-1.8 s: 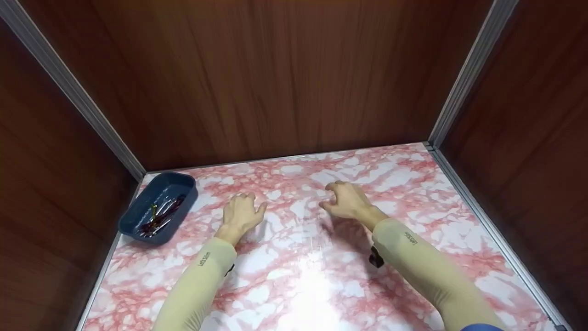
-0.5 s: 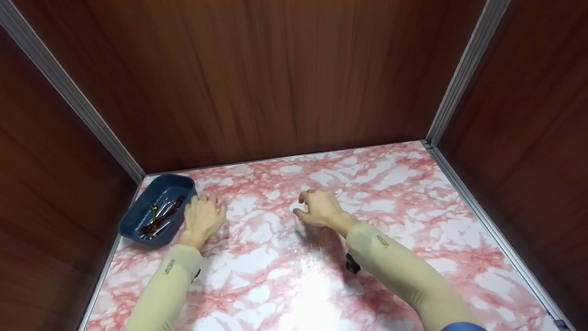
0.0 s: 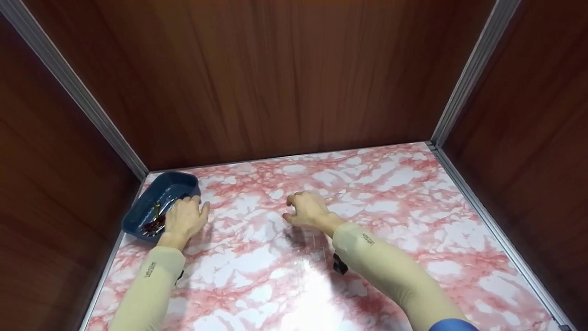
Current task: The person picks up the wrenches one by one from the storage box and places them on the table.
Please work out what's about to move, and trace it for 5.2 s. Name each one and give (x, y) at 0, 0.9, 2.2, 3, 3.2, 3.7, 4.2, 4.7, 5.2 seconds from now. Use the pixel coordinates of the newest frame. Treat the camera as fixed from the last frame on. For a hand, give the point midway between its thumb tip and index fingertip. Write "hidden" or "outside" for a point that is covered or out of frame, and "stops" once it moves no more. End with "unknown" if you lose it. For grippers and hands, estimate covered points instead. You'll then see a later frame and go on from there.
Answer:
dark blue plastic storage box: (161, 206) (161, 206) (163, 206) (165, 205) (166, 205) (171, 205) (176, 205) (183, 204) (191, 204)
red combination wrench: hidden hidden (169, 212) (173, 211) (174, 211) (178, 212) (183, 212) (189, 213) (199, 212)
left hand: (208, 200) (165, 200) (129, 217) (135, 222) (136, 223) (142, 225) (147, 227) (156, 226) (165, 227)
right hand: (291, 206) (276, 213) (260, 212) (255, 207) (254, 208) (255, 209) (250, 211) stops

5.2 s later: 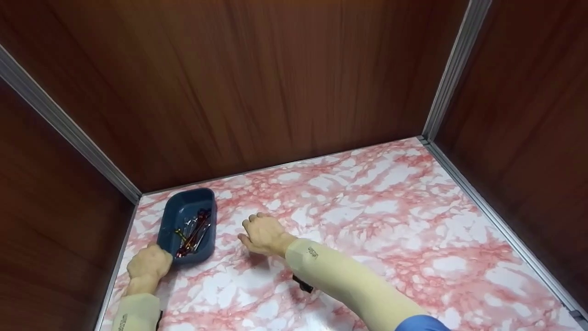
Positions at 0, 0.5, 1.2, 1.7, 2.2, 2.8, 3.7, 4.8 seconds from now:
dark blue plastic storage box: (187, 226) (196, 225) (208, 224) (221, 221) (230, 219) (242, 215) (264, 208) (286, 207)
red combination wrench: (197, 232) (206, 231) (218, 228) (230, 225) (238, 223) (250, 218) (269, 213) (291, 213)
left hand: (164, 251) (173, 250) (188, 251) (202, 247) (208, 236) (227, 235) (248, 226) (269, 225)
right hand: (250, 229) (246, 230) (246, 230) (255, 225) (263, 222) (276, 215) (299, 210) (322, 211)

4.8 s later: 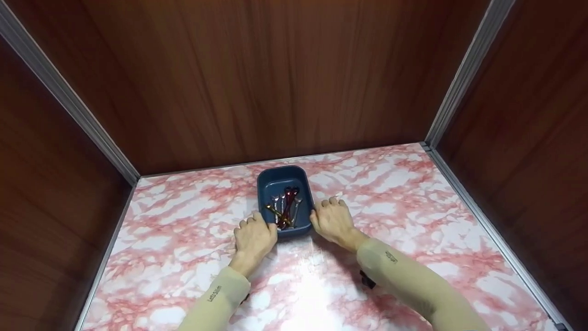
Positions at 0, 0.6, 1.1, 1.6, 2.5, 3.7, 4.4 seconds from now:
left hand: (267, 217) (276, 225) (278, 226) (278, 222) (274, 211) stops
right hand: (321, 207) (329, 212) (331, 214) (331, 214) (322, 201) (304, 199) (304, 198)

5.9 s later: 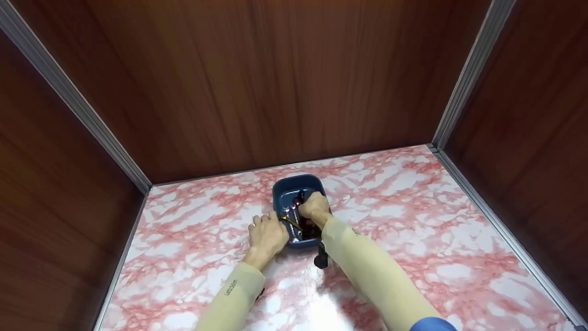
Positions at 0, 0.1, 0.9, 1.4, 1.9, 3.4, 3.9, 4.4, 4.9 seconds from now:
red combination wrench: (305, 211) (305, 211) (309, 205) (327, 195) (341, 197) (352, 212) stops
right hand: (308, 205) (308, 205) (311, 197) (328, 190) (340, 191) (352, 206) (353, 206) (356, 205) (355, 201)

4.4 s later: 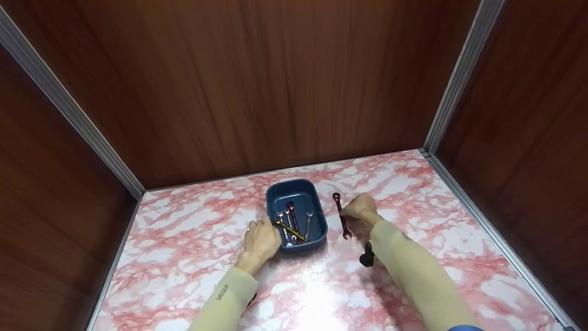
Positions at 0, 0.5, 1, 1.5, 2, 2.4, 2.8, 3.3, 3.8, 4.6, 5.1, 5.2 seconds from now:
right hand: (349, 209) (348, 205) (332, 197) (316, 192) (305, 199) (302, 203) (300, 207) (302, 210) (301, 213) stops

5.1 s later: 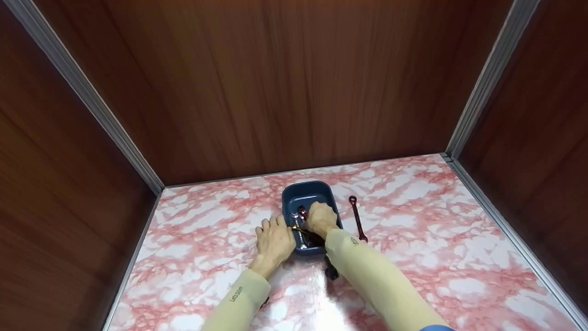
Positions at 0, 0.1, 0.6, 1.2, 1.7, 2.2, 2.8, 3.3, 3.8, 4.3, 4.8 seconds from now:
red combination wrench: (308, 222) (308, 221) (308, 220) (308, 210) (310, 201) (314, 200) (326, 198) (339, 196) (354, 201) (364, 205) (372, 216)
right hand: (314, 218) (313, 217) (317, 214) (314, 208) (313, 198) (317, 196) (328, 192) (342, 191) (355, 195) (365, 201) (375, 209)

